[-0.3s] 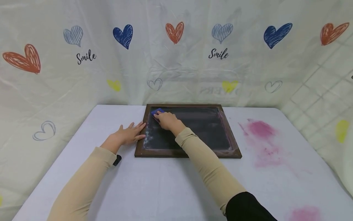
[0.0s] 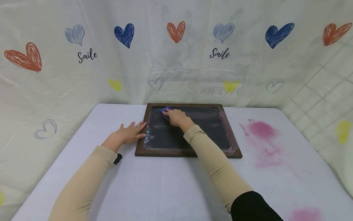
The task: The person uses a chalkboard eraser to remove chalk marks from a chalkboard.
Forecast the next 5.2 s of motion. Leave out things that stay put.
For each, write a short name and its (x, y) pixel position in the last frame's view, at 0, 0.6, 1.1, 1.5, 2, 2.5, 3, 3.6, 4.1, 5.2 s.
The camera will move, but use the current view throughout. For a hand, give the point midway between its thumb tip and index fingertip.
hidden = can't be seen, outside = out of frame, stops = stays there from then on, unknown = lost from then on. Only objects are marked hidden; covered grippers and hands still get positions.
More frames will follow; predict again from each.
blue chalkboard eraser: (167, 112) (194, 111) (202, 111) (195, 116) (187, 126) (208, 112) (196, 122) (192, 132) (209, 114) (231, 107)
right hand: (170, 116) (199, 114) (207, 115) (200, 121) (193, 131) (212, 115) (201, 128) (198, 137) (214, 118) (236, 112)

